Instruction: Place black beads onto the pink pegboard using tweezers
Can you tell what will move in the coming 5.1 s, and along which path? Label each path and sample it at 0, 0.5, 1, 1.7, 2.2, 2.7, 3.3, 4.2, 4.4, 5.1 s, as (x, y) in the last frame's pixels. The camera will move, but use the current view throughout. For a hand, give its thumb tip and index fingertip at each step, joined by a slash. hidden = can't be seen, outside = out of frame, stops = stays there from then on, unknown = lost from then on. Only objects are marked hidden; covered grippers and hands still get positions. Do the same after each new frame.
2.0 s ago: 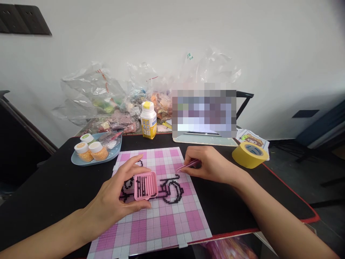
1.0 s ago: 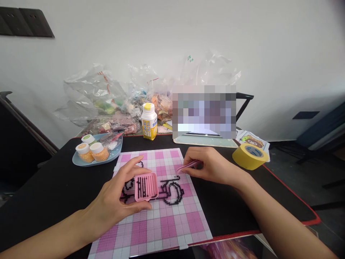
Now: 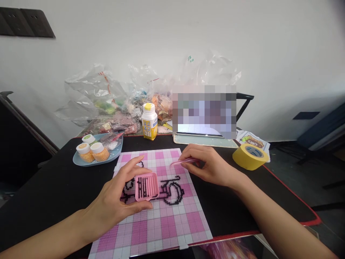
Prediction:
pink tweezers: (182, 162) (181, 163) (174, 169) (162, 182) (161, 187) (161, 186) (177, 165) (188, 167) stops
black bead: hidden hidden hidden hidden hidden hidden (164, 172) (176, 174) stops
right hand: (182, 163)/(181, 165) (183, 164)/(179, 166) (177, 171)/(171, 174) (171, 180)/(162, 181) (169, 185)/(161, 184) (168, 186)/(160, 186) (180, 166)/(178, 168) (181, 172)/(188, 171) stops

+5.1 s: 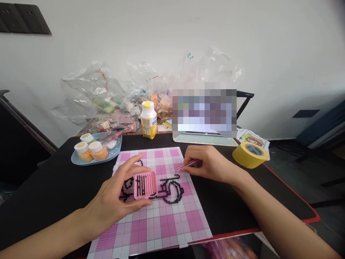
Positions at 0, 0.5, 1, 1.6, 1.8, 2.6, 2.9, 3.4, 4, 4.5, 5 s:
pink tweezers: (187, 165) (186, 165) (186, 166) (186, 166) (186, 166) (184, 162) (184, 160) (172, 170) (160, 182) stops
right hand: (179, 169)/(187, 169) (180, 169)/(187, 170) (180, 171)/(187, 170) (180, 171)/(186, 170) (180, 170)/(185, 169) (178, 165)/(181, 166) (179, 163)/(183, 164) (173, 172)/(171, 172) (166, 182)/(161, 181) (165, 180)/(159, 179) (165, 179)/(159, 178)

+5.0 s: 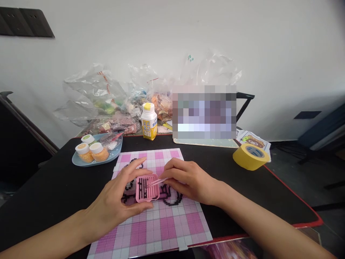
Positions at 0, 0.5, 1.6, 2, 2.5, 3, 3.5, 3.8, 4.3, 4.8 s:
pink tweezers: (160, 181) (182, 163) (186, 167) (176, 167) (161, 175) (160, 175) (174, 167) (184, 162) (185, 167) (184, 168)
black bead: hidden (170, 170) (174, 176) (174, 176) hidden hidden hidden hidden hidden hidden
black bead: hidden hidden hidden hidden hidden hidden (161, 174) (172, 170) (173, 175) (173, 176)
right hand: (166, 181)/(160, 180) (183, 164)/(183, 167) (181, 170)/(183, 171) (178, 169)/(174, 169) (171, 175)/(160, 175) (169, 174)/(160, 175) (176, 169)/(175, 170) (180, 164)/(186, 165) (179, 171)/(184, 171) (179, 172)/(183, 172)

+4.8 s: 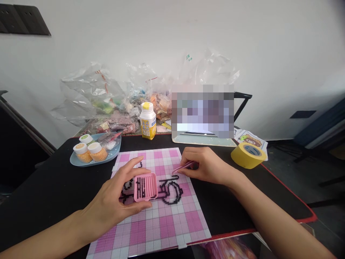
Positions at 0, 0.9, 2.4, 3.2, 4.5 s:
pink tweezers: (183, 167) (159, 176) (182, 166) (182, 167) (174, 168)
right hand: (178, 171)/(181, 171) (170, 175)/(159, 176) (176, 168)/(182, 169) (176, 171)/(181, 171) (171, 173)/(172, 171)

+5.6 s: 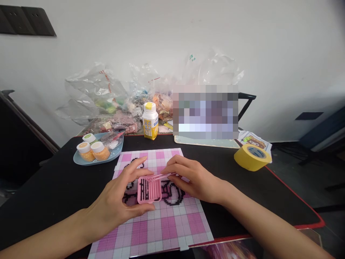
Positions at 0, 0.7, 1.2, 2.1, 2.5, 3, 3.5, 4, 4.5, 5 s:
pink tweezers: (162, 176) (164, 172) (184, 165) (183, 168) (183, 166) (168, 172) (161, 178) (164, 175) (162, 177) (164, 175)
right hand: (171, 176)/(161, 177) (172, 172)/(166, 175) (178, 167)/(186, 168) (178, 172)/(184, 171) (177, 169)/(182, 169) (174, 174)/(167, 175) (171, 178)/(160, 177) (172, 176)/(165, 178) (170, 177)/(161, 178) (172, 174)/(165, 177)

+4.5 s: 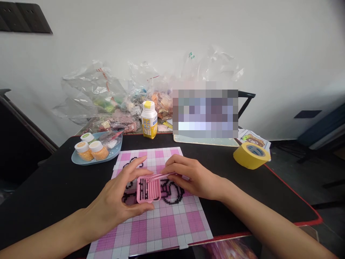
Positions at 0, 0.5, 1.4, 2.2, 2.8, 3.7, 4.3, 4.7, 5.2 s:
pink tweezers: (161, 176) (163, 174) (182, 167) (182, 167) (175, 169) (159, 179) (172, 169) (180, 166) (181, 167)
right hand: (169, 176)/(160, 177) (171, 173)/(164, 176) (177, 170)/(183, 170) (176, 171)/(181, 170) (175, 171)/(173, 171) (168, 177)/(160, 179) (173, 170)/(173, 172) (175, 170)/(181, 170) (176, 171)/(182, 170)

